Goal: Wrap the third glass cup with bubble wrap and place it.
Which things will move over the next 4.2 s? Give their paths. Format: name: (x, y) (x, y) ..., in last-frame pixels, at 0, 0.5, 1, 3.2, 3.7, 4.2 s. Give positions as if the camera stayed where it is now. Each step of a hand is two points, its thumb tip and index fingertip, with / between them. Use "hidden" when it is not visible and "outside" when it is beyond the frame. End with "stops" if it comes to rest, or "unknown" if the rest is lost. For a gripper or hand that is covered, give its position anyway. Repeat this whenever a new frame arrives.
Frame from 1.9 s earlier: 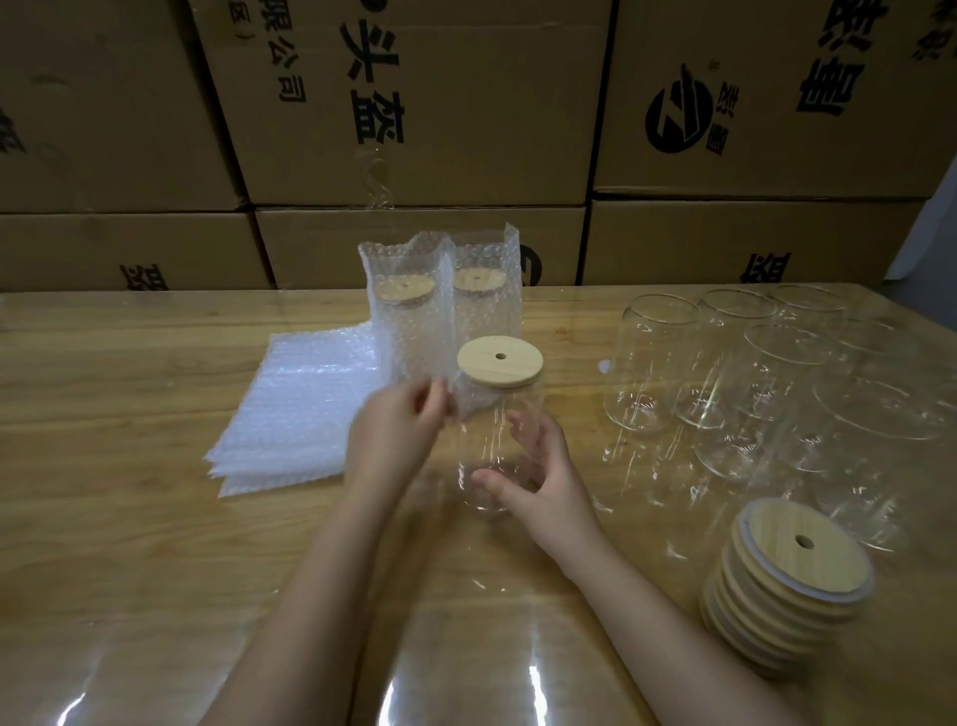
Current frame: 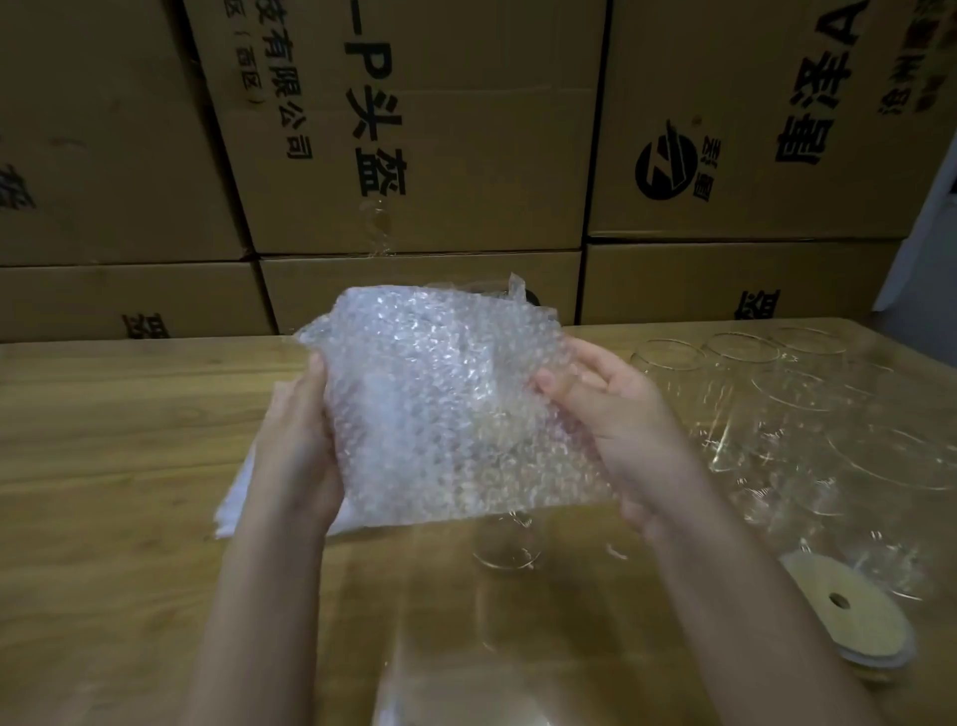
bubble wrap bag: (449, 407) (444, 376) (434, 527) (503, 331) (504, 397) (504, 465)
right hand: (529, 372)/(550, 334) (608, 330)/(589, 331) (537, 391)/(517, 355) (523, 388)/(476, 378) unknown

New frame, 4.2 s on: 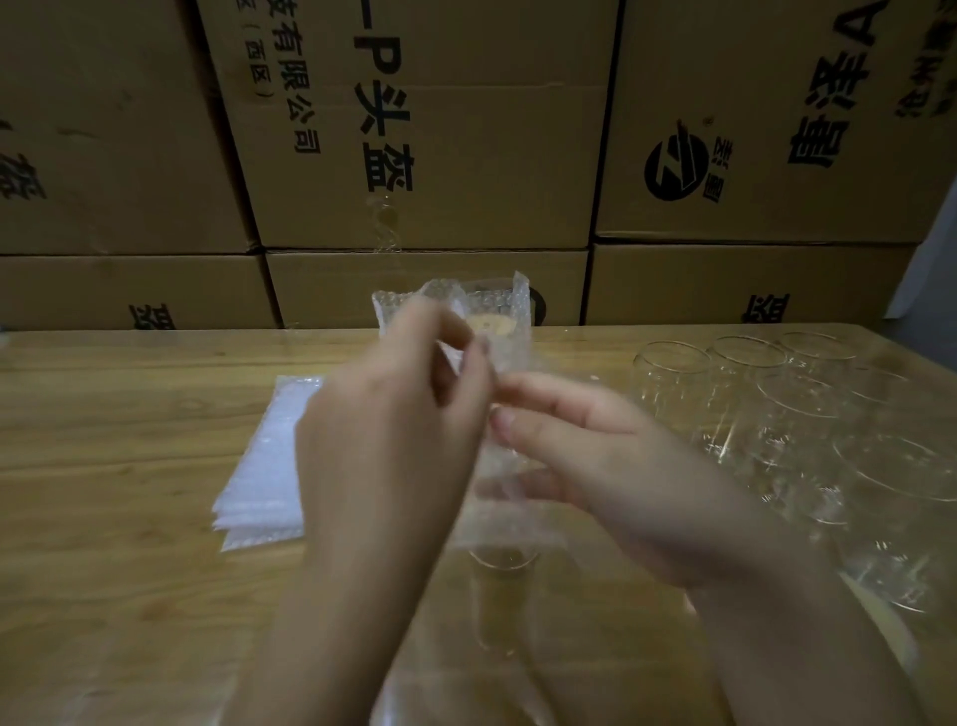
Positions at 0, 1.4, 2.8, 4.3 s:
glass cup with wooden lid: (505, 516) (616, 272) (486, 448) hidden
bubble wrap bag: (501, 464) (462, 472) (465, 493) (535, 457)
left hand: (513, 298)/(508, 297) (416, 367)/(424, 377) (437, 365)/(439, 380) (546, 512)/(529, 498)
right hand: (483, 411)/(441, 393) (685, 261)/(746, 257) (439, 449)/(493, 390) (558, 378)/(554, 394)

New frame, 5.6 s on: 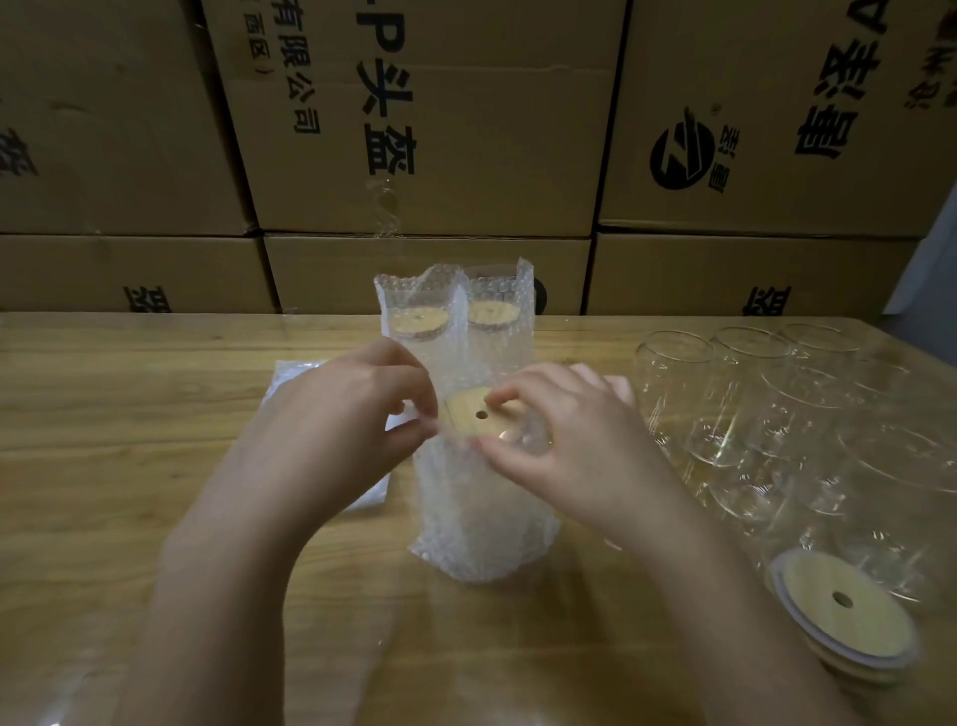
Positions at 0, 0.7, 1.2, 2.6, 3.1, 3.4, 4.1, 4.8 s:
glass cup with wooden lid: (490, 476) (490, 478) (495, 471) (494, 469) (492, 470) (496, 469) (494, 472) (502, 450)
bubble wrap bag: (486, 494) (485, 493) (489, 481) (492, 466) (491, 465) (491, 466) (492, 466) (492, 442)
left hand: (443, 420)/(437, 424) (437, 426)/(438, 430) (421, 397)/(428, 400) (420, 373)/(416, 379) (414, 360)/(411, 373) (487, 421)/(464, 334) (483, 514)/(476, 402) (492, 449)/(479, 424)
right hand: (467, 435)/(473, 398) (458, 448)/(478, 398) (567, 387)/(516, 374) (577, 368)/(567, 372) (580, 352)/(577, 355) (536, 422)/(553, 319) (568, 395)/(541, 392) (476, 469)/(507, 409)

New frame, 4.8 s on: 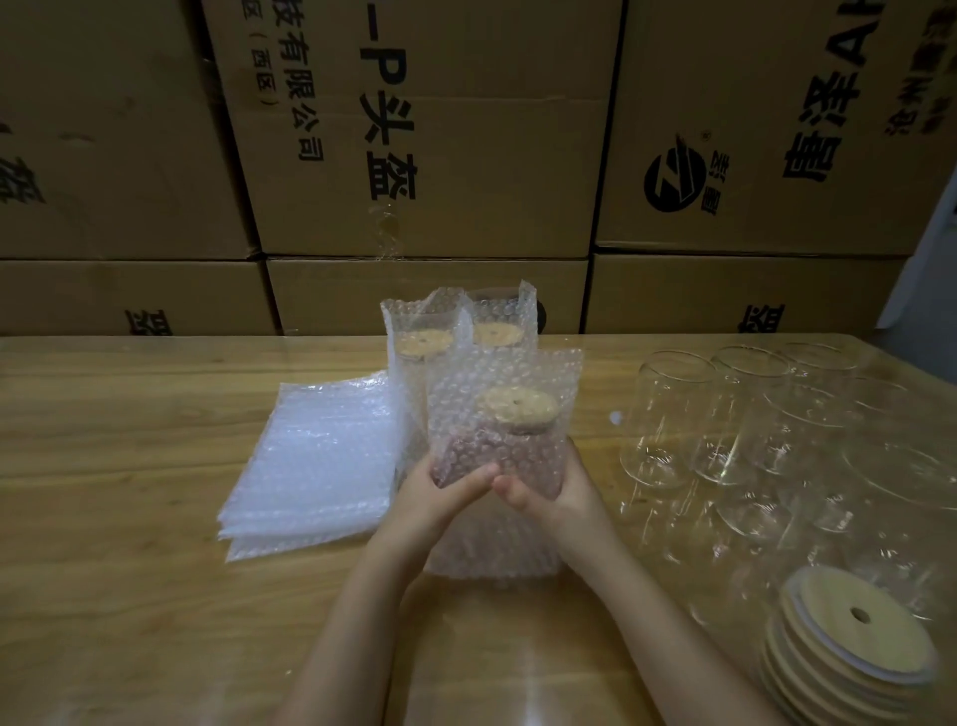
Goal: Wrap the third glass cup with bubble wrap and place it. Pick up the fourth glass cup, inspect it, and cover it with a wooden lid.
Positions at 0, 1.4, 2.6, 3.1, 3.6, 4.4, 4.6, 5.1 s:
glass cup with wooden lid: (511, 472) (574, 375) (567, 387) stops
bubble wrap bag: (501, 464) (576, 365) (571, 377) stops
clear glass cup: (667, 419) (667, 419) (667, 419) (667, 419) (557, 444) (533, 460) (530, 455) (510, 440)
left hand: (502, 471)/(486, 445) (462, 475)/(469, 481) (483, 509)/(490, 520) (686, 407)/(692, 348) (554, 448)/(546, 442) (511, 467)/(519, 452) (554, 500)/(526, 463) (508, 486)/(460, 451)
right hand: (487, 492)/(515, 430) (539, 371)/(620, 357) (501, 547)/(492, 516) unknown

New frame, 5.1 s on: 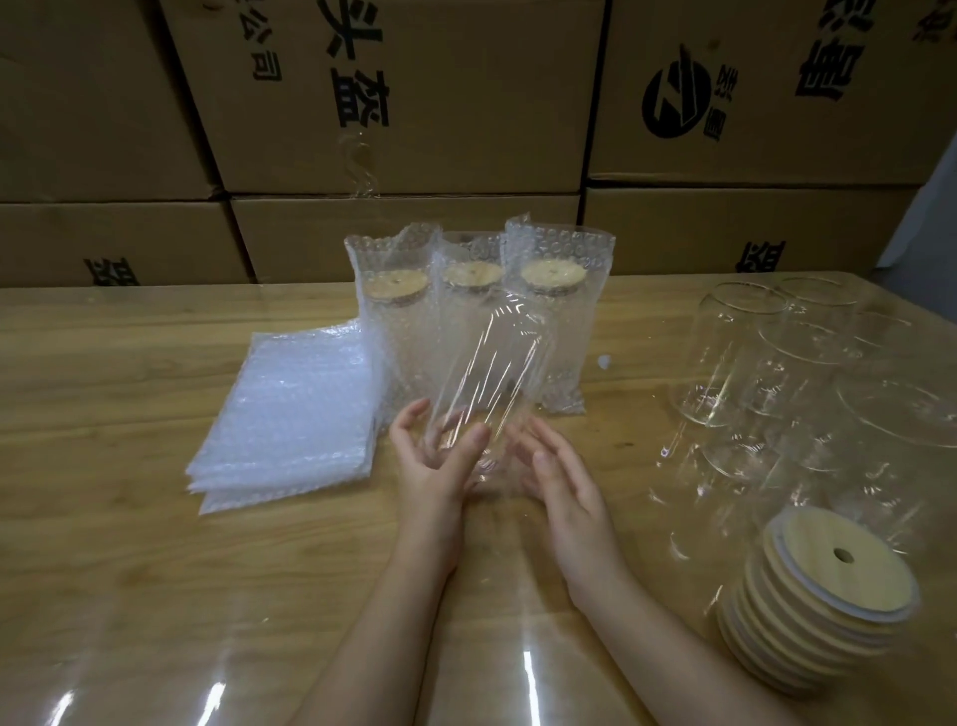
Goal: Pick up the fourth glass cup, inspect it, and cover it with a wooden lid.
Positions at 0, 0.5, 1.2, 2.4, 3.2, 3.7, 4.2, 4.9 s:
clear glass cup: (490, 386) (473, 416) (485, 439) (469, 434) (485, 455) (484, 428) (567, 430) (513, 438)
left hand: (485, 434)/(437, 398) (408, 406)/(409, 395) (439, 418)/(419, 380) (411, 409)/(399, 391) (419, 418)/(433, 399) (430, 419)/(417, 396) (550, 470)/(529, 399) (539, 433)/(512, 363)
right hand: (528, 445)/(521, 418) (535, 451)/(554, 407) (558, 444)/(568, 395) (545, 447)/(549, 404) (565, 440)/(557, 396) (521, 450)/(550, 407) (600, 428)/(604, 393) (509, 456)/(559, 385)

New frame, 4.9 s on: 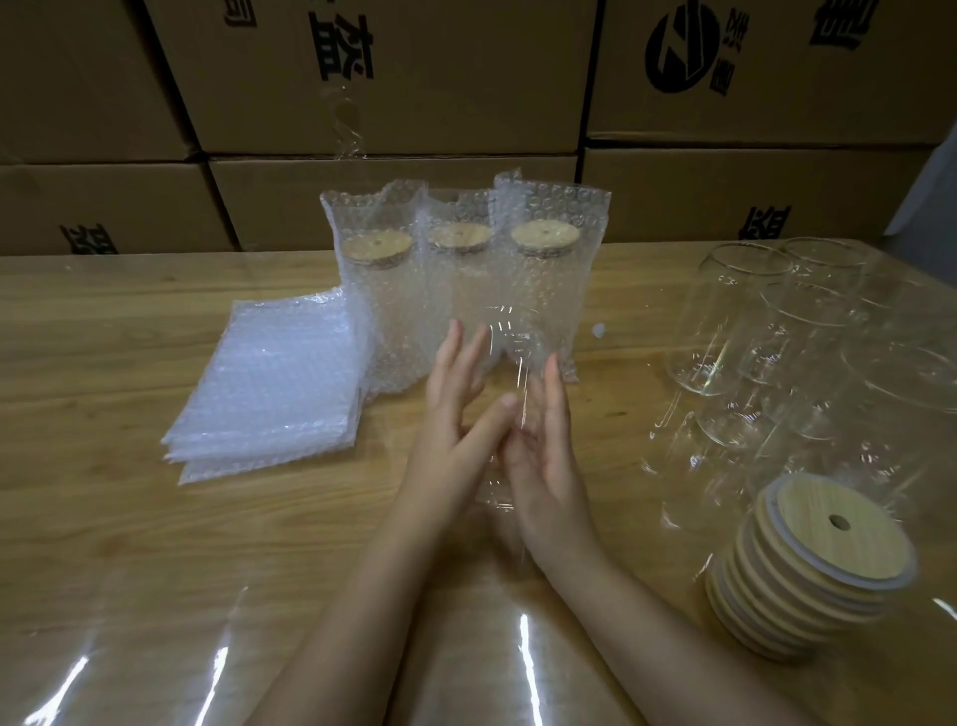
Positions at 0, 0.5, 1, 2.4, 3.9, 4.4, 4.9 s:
clear glass cup: (501, 407) (456, 401) (499, 440) (527, 423) (494, 467) (472, 422) (480, 434)
left hand: (524, 399)/(497, 326) (437, 372)/(450, 364) (520, 429)/(505, 362) (566, 466)/(525, 352) (475, 396)/(537, 495) (393, 360)/(436, 384) (438, 374)/(454, 391)
right hand: (492, 423)/(546, 349) (469, 458)/(438, 420) (525, 407)/(543, 345) (551, 394)/(510, 392) (576, 386)/(536, 383) (527, 400)/(545, 378) (555, 400)/(544, 370)

